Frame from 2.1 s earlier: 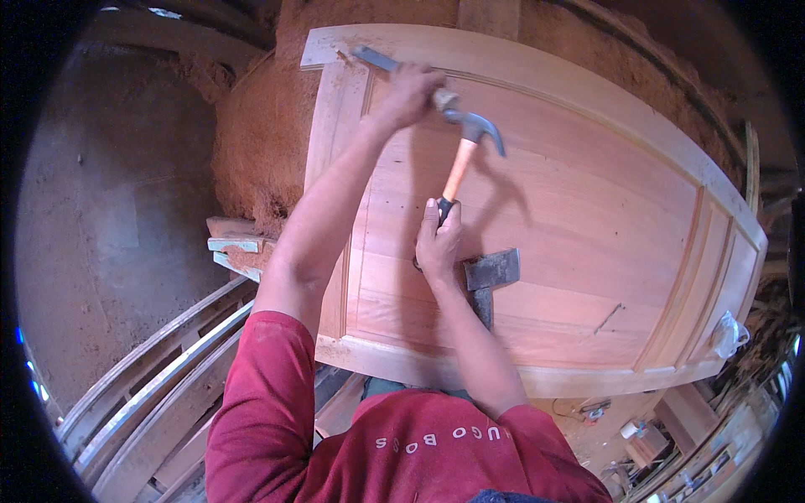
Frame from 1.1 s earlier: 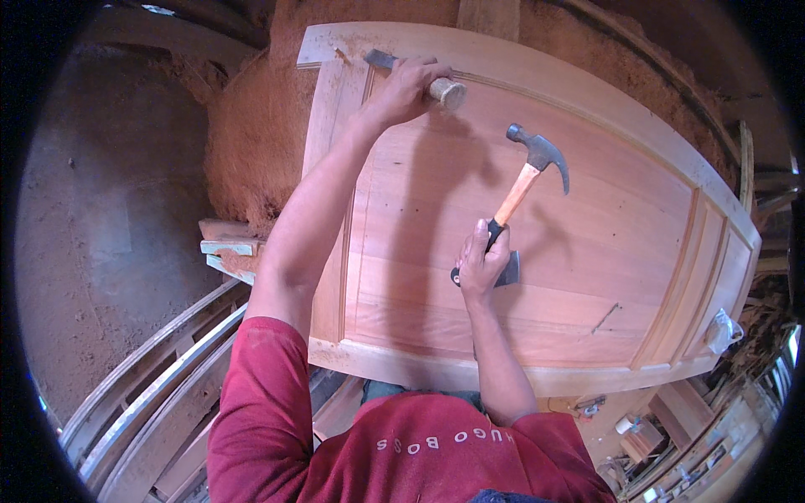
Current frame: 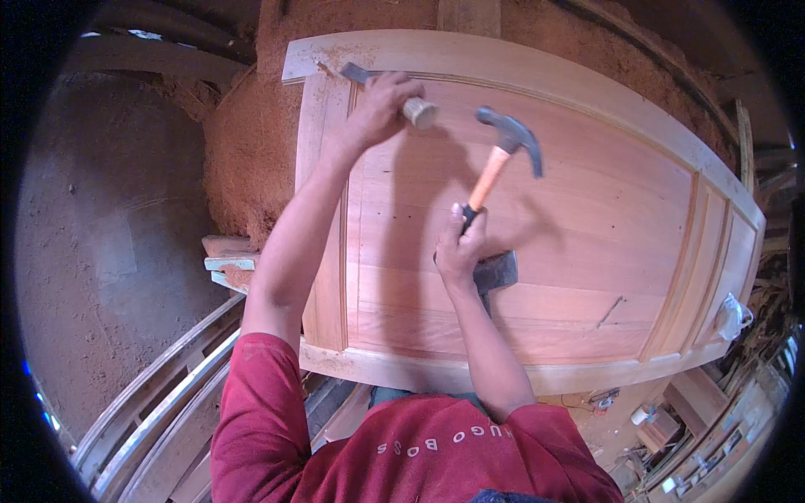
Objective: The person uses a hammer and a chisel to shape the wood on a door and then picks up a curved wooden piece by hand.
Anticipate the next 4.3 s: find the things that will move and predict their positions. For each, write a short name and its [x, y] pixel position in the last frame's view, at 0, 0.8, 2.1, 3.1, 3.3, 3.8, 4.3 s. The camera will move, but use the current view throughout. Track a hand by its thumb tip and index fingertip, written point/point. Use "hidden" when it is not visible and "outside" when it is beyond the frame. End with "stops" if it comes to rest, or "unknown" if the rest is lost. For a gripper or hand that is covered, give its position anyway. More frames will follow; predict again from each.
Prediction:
claw hammer with orange and black handle: [489, 176] [469, 167] [495, 229] [585, 426] [593, 450] [586, 476] [604, 458]
wood chisel with pale-capped handle: [385, 92] [374, 80] [312, 188] [489, 422] [561, 433] [625, 404] [627, 395]
left hand: [405, 109]/[416, 97] [394, 93]/[404, 80] [338, 196]/[335, 182] [499, 424]/[507, 415] [555, 441]/[568, 436] [611, 419]/[621, 416] [615, 414]/[624, 409]
right hand: [454, 205]/[458, 214] [438, 200]/[441, 204] [465, 269]/[467, 272] [563, 434]/[555, 438] [577, 453]/[571, 454] [577, 473]/[570, 475] [595, 456]/[591, 455]

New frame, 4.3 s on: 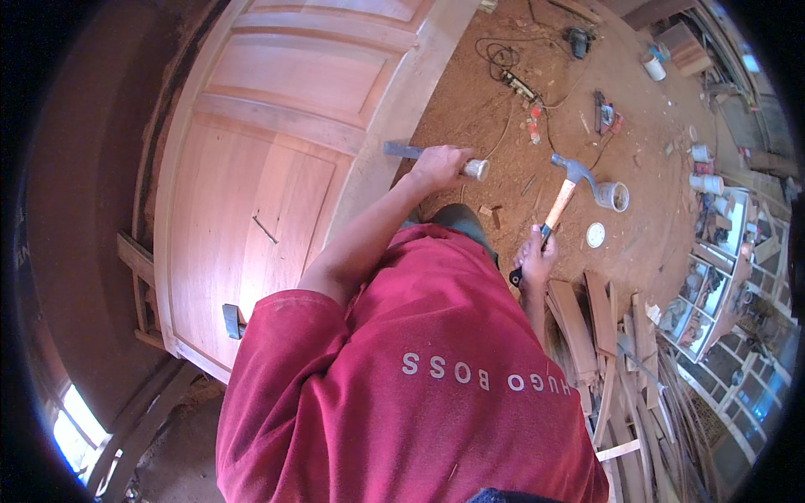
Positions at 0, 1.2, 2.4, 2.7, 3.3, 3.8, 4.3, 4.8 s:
claw hammer with orange and black handle: [558, 206] [555, 173] [506, 157] [499, 153] [575, 70] [574, 54] [546, 74] [565, 67]
wood chisel with pale-capped handle: [434, 158] [420, 131] [419, 133] [404, 136] [473, 49] [468, 43] stops
left hand: [466, 181]/[470, 159] [458, 134]/[450, 120] [458, 135]/[448, 118] [443, 137]/[438, 124] [506, 62]/[508, 47] [503, 52]/[498, 40] stops
right hand: [536, 227]/[533, 232] [536, 196]/[533, 203] [504, 184]/[508, 197] [505, 181]/[508, 194] [568, 90]/[569, 102] [564, 74]/[565, 86] [551, 93]/[553, 104] [559, 86]/[562, 98]

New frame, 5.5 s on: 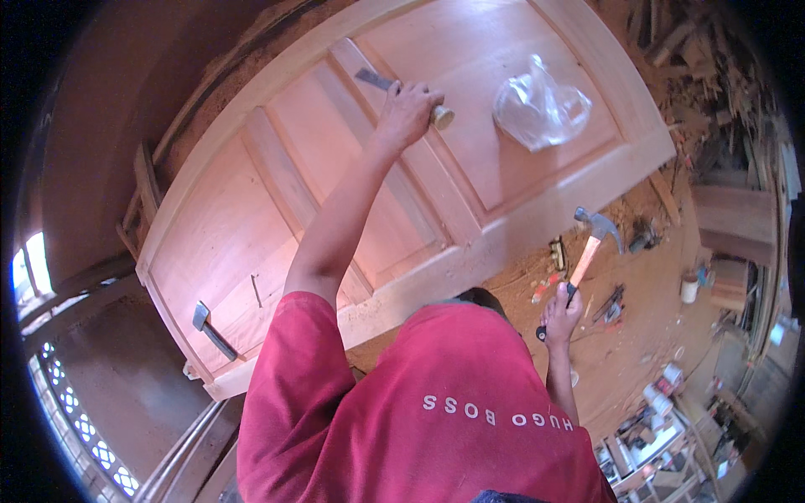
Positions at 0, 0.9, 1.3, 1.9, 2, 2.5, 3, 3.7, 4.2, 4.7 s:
claw hammer with orange and black handle: [584, 262] [539, 206] [528, 221] [362, 119] [342, 122] [328, 123] [436, 175] [609, 338] [668, 317] [699, 306]
wood chisel with pale-capped handle: [402, 96] [335, 72] [280, 108] [271, 108] [273, 108] [275, 104] [302, 150] [578, 265] [670, 190] [670, 170]
left hand: [426, 109]/[436, 104] [355, 80]/[364, 70] [296, 112]/[299, 99] [289, 111]/[290, 97] [289, 110]/[289, 97] [289, 109]/[288, 98] [322, 162]/[324, 145] [571, 293]/[592, 294] [672, 216]/[683, 212] [678, 202]/[685, 192]
right hand: [562, 283]/[559, 294] [524, 238]/[529, 251] [516, 251]/[520, 264] [356, 156]/[364, 162] [340, 155]/[348, 160] [322, 154]/[332, 155] [439, 204]/[447, 206] [587, 341]/[579, 346] [652, 319]/[646, 322] [687, 305]/[682, 309]

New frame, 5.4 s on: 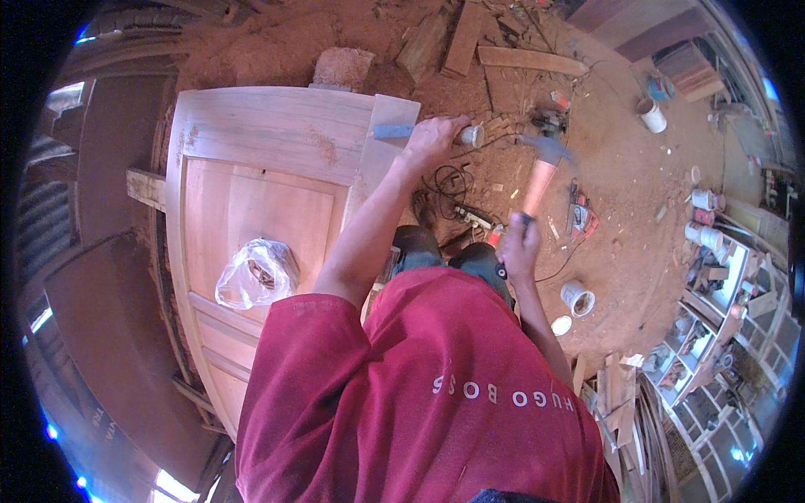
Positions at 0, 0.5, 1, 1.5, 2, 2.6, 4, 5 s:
claw hammer with orange and black handle: [537, 189] [525, 182] [523, 185] [545, 201] [501, 205] [510, 206] [566, 217] [360, 81]
wood chisel with pale-capped handle: [426, 133] [425, 134] [419, 139] [414, 170] [413, 172] [411, 175] [447, 225] [199, 144]
left hand: [466, 149]/[467, 122] [467, 148]/[468, 123] [461, 155]/[466, 133] [455, 179]/[457, 158] [450, 181]/[450, 159] [446, 180]/[451, 163] [479, 238]/[484, 223] [211, 138]/[212, 132]
right hand: [515, 216]/[513, 228] [499, 208]/[499, 221] [504, 213]/[502, 226] [526, 228]/[524, 243] [498, 238]/[499, 250] [499, 238]/[498, 251] [554, 241]/[555, 252] [369, 112]/[384, 114]

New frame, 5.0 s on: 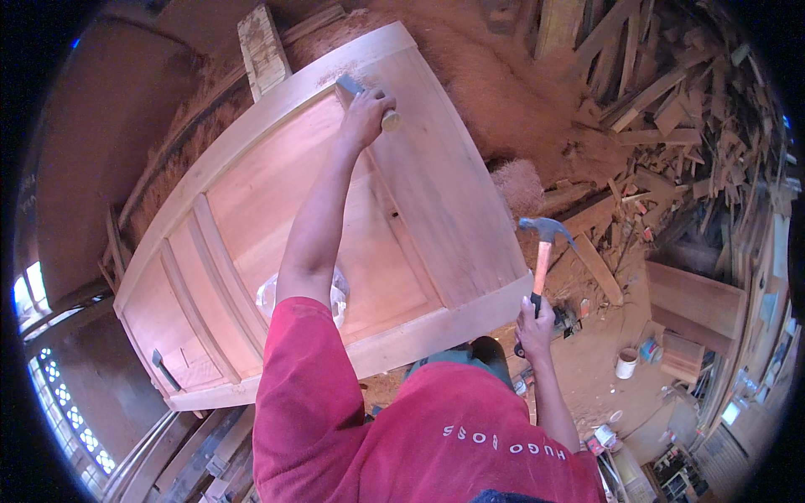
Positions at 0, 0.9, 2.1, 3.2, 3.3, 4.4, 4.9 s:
claw hammer with orange and black handle: [542, 267] [429, 159] [539, 280] [509, 407] [494, 396] [284, 261] [274, 281]
wood chisel with pale-capped handle: [367, 102] [368, 95] [480, 304] [494, 400] [477, 388] [290, 250] [280, 266]
left hand: [383, 113]/[391, 109] [381, 108]/[391, 98] [511, 315]/[492, 301] [358, 401]/[351, 392] [346, 405]/[342, 398] [395, 437]/[403, 435] [359, 453]/[363, 450]
right hand: [524, 298]/[528, 308] [417, 193]/[424, 202] [505, 330]/[524, 301] [496, 420]/[506, 417] [485, 410]/[495, 407] [315, 267]/[317, 253] [298, 281]/[297, 268]

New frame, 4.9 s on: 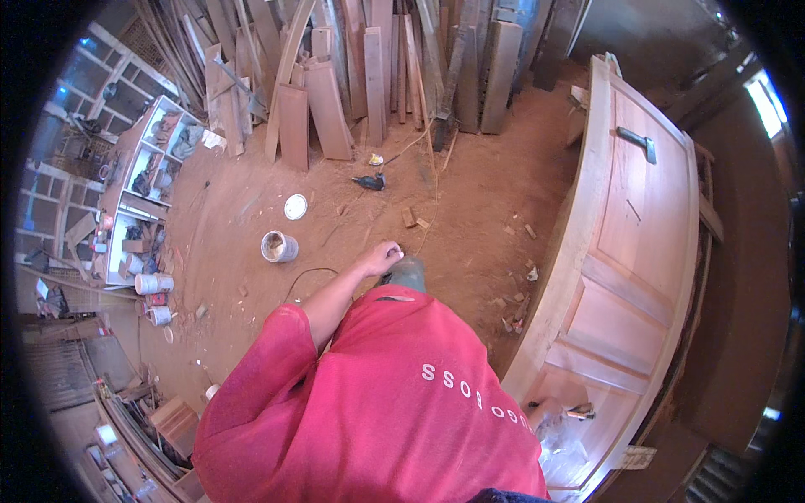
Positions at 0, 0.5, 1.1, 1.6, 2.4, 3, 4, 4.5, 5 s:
claw hammer with orange and black handle: [579, 414] [561, 415] [561, 415] [561, 415] [561, 415] [561, 415] [561, 415] [561, 415] hidden
wood chisel with pale-capped handle: [576, 409] [557, 414] [557, 414] [557, 414] [557, 414] [557, 414] [557, 414] [557, 414] hidden
long wooden board with a short crosspiece: outside outside outside outside outside outside [364, 209] [520, 440] outside
left hand: [400, 257]/[395, 255] [315, 254]/[313, 259] [252, 216]/[258, 223] [234, 202]/[244, 209] [228, 168]/[234, 175] [275, 50]/[291, 57] [296, 125]/[373, 108] [514, 439]/[544, 412] outside
right hand: [560, 406]/[564, 414] [517, 248]/[528, 246] [334, 83]/[340, 83] outside/[289, 2] [282, 6]/[283, 11] [190, 82]/[229, 70] [312, 322]/[326, 334] [370, 389]/[375, 388] [395, 489]/[401, 489]

